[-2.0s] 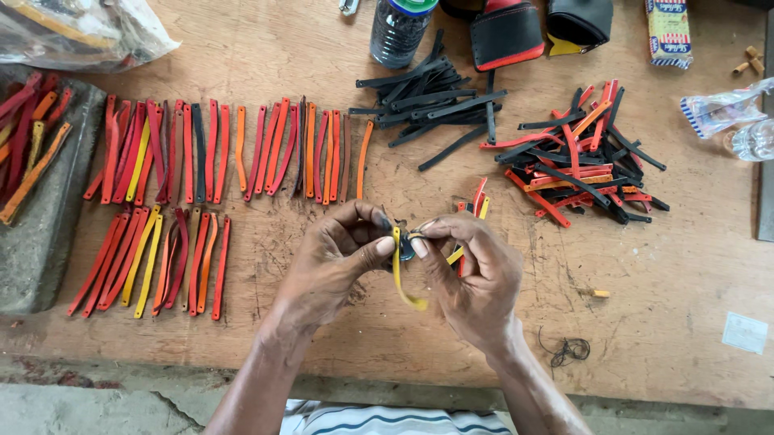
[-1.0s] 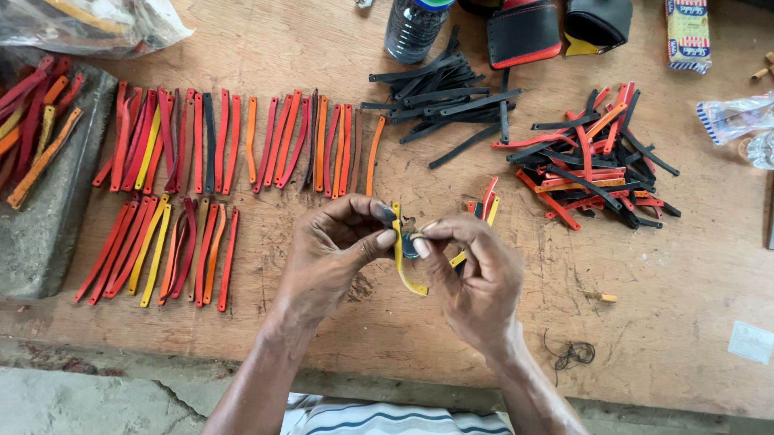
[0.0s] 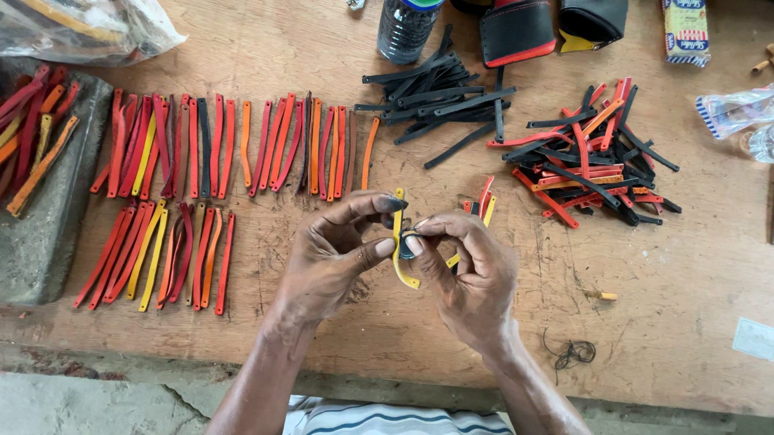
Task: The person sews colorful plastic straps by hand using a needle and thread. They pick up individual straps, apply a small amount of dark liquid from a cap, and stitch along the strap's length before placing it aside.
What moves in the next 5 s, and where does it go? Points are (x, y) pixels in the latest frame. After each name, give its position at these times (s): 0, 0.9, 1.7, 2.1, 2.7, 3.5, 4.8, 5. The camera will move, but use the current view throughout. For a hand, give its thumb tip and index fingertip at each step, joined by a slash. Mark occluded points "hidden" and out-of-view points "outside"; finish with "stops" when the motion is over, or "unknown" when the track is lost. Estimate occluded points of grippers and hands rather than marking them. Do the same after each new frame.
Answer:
yellow strap: (397, 244) (395, 223) (389, 215) (383, 213) (370, 219) (311, 241) (402, 263) (402, 260)
small stained applicator pad: (410, 233) (407, 254) (411, 265) (404, 278) (402, 276) (408, 244) (416, 254) (419, 256)
left hand: (387, 252)/(387, 207) (396, 257)/(391, 185) (394, 267)/(379, 170) (390, 267)/(373, 173) (384, 266)/(350, 181) (331, 288)/(356, 265) (398, 277)/(390, 238) (397, 270)/(388, 234)
right hand: (415, 246)/(425, 228) (408, 266)/(418, 250) (415, 276)/(422, 262) (407, 287)/(418, 273) (411, 287)/(418, 276) (412, 248)/(414, 230) (423, 265)/(427, 244) (425, 266)/(432, 248)

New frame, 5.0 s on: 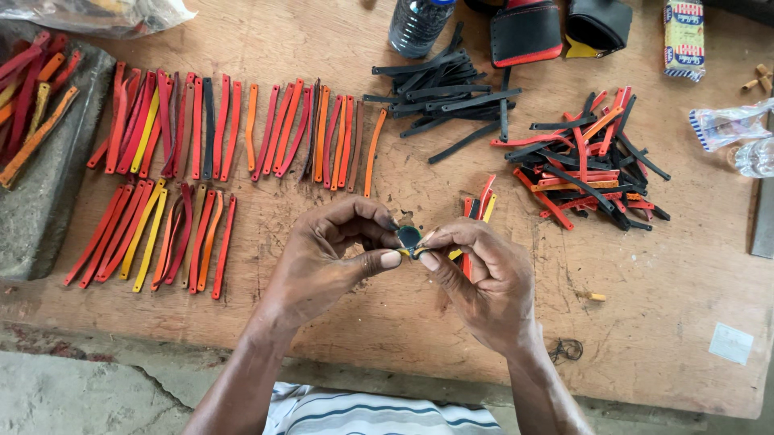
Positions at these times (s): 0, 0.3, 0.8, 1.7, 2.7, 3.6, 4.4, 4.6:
yellow strap: (403, 253) (405, 254) (391, 270) (388, 279) (388, 278) (396, 285) (391, 273) (392, 273)
small stained applicator pad: (420, 250) (419, 250) (429, 245) (427, 235) (413, 241) (418, 234) (412, 249) (416, 231)
left hand: (397, 263)/(390, 226) (398, 264)/(389, 227) (386, 259)/(384, 236) (388, 260)/(393, 243) (387, 256)/(391, 238) (389, 250)/(391, 236) (383, 244)/(383, 228) (387, 247)/(386, 230)
right hand: (425, 260)/(433, 242) (424, 262)/(432, 244) (436, 255)/(446, 237) (436, 248)/(446, 230) (418, 252)/(431, 238) (421, 245)/(434, 232) (413, 256)/(422, 244) (422, 244)/(431, 230)

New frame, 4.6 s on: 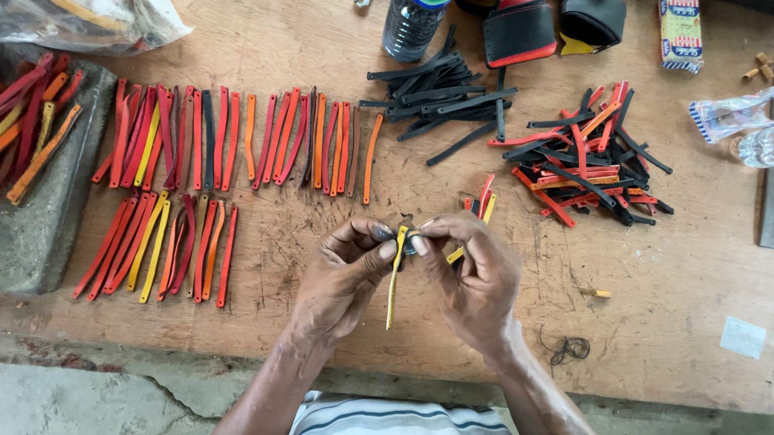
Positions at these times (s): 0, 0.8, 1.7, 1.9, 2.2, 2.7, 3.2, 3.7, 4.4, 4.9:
yellow strap: (393, 275) (396, 271) (398, 266) (402, 264) (395, 252) (402, 253) (400, 248) (392, 241) (387, 236) (384, 232)
small stained applicator pad: (414, 233) (409, 238) (417, 248) (412, 237) (405, 260) (410, 252) (405, 255) (404, 260) (409, 270) (404, 280)
left hand: (387, 250)/(385, 234) (391, 254)/(392, 218) (393, 266)/(393, 215) (397, 272)/(397, 215) (391, 265)/(386, 204) (402, 274)/(398, 200) (398, 271)/(396, 199) (395, 269)/(386, 191) (388, 281)/(375, 184) (386, 279)/(371, 181)
right hand: (420, 246)/(429, 232) (414, 251)/(422, 235) (419, 256)/(423, 246) (419, 250)/(425, 235) (407, 270)/(415, 259) (413, 266)/(423, 252) (409, 263)/(415, 253) (407, 271)/(417, 258) (414, 278)/(425, 267) (406, 288)/(415, 278)

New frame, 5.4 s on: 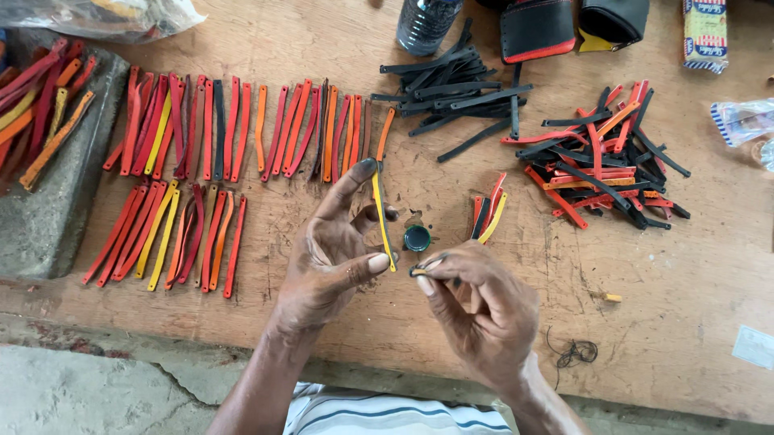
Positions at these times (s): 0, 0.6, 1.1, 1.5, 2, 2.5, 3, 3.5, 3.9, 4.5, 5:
yellow strap: (382, 221) (305, 247) (251, 265) (258, 265) (247, 249) (270, 243) stops
yellow strap: (492, 225) (492, 225) (492, 225) (492, 225) (492, 225) (492, 225) (496, 231) (449, 277) (411, 315) (377, 246) (421, 252)
small stained applicator pad: (418, 272) (432, 263) (440, 254) (439, 251) (443, 248) (485, 230) (526, 233) (481, 240) (434, 238) (430, 236) (438, 241)
left hand: (388, 267)/(371, 168) (250, 305)/(284, 222) (241, 251)/(263, 185) (265, 213)/(265, 176) (278, 249)/(264, 232) (327, 250)/(337, 226) (474, 275)/(491, 245) (464, 325)/(495, 289) (407, 323)/(415, 320) (377, 265)/(387, 247) (413, 265)/(420, 246)
right hand: (422, 280)/(438, 270) (439, 274)/(450, 258) (446, 264)/(458, 247) (444, 262)/(457, 244) (451, 258)/(462, 242) (492, 241)/(511, 232) (535, 242)/(557, 237) (490, 245)/(494, 234) (435, 250)/(438, 224) (431, 246)/(429, 224) (441, 248)/(446, 232)

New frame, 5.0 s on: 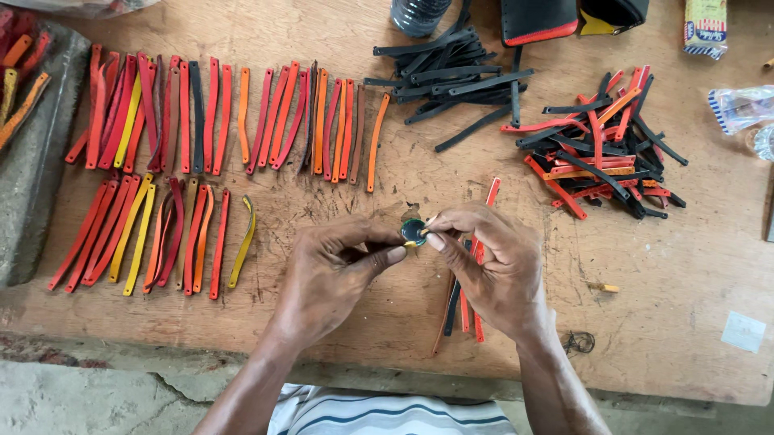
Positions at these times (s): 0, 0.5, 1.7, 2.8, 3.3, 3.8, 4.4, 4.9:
yellow strap: (408, 244) (417, 241) (416, 248) (406, 282) (409, 283) (407, 271) (404, 270) (410, 265)
small stained applicator pad: (426, 232) (425, 233) (427, 236) (422, 246) (432, 221) (418, 246) (417, 250) (423, 219)
left hand: (399, 257)/(407, 237) (410, 254)/(416, 236) (400, 257)/(407, 238) (398, 244)/(403, 232) stops
right hand: (429, 240)/(434, 223) (431, 240)/(433, 223) (433, 244)/(439, 227) (426, 254)/(437, 243) (439, 230)/(454, 216) (418, 259)/(431, 245) (418, 259)/(433, 247) (429, 232)/(444, 221)

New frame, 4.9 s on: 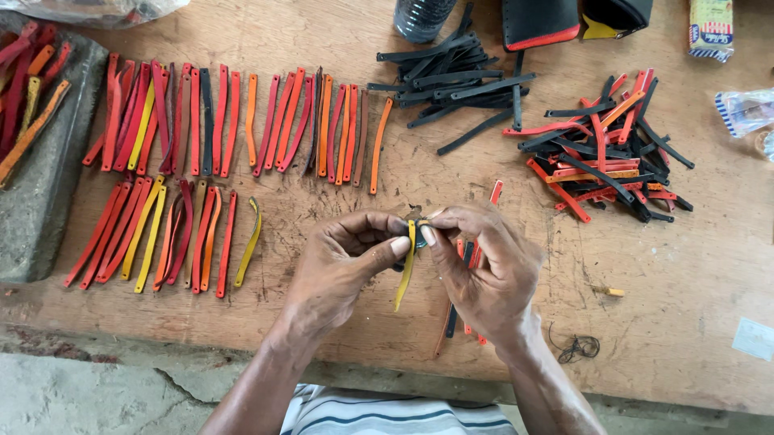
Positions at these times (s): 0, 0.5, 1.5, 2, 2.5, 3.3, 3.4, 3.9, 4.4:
yellow strap: (408, 266) (396, 256) (398, 249) (399, 247) (397, 246) (393, 231) (396, 232) (399, 232) (396, 225)
small stained applicator pad: (423, 222) (424, 226) (413, 223) (417, 225) (409, 231) (397, 267) (412, 248) (415, 249) (404, 266)
left hand: (403, 246)/(406, 229) (392, 236)/(389, 219) (393, 245)/(393, 208) (390, 244)/(390, 210) (390, 247)/(392, 208) (389, 252)/(383, 189) (390, 257)/(386, 190) (394, 267)/(390, 190) (397, 264)/(387, 182)
right hand: (430, 235)/(444, 223) (433, 240)/(442, 224) (419, 236)/(428, 219) (425, 236)/(435, 221) (416, 244)/(426, 228) (403, 276)/(413, 260) (415, 257)/(422, 244) (416, 257)/(424, 243) (409, 277)/(419, 261)

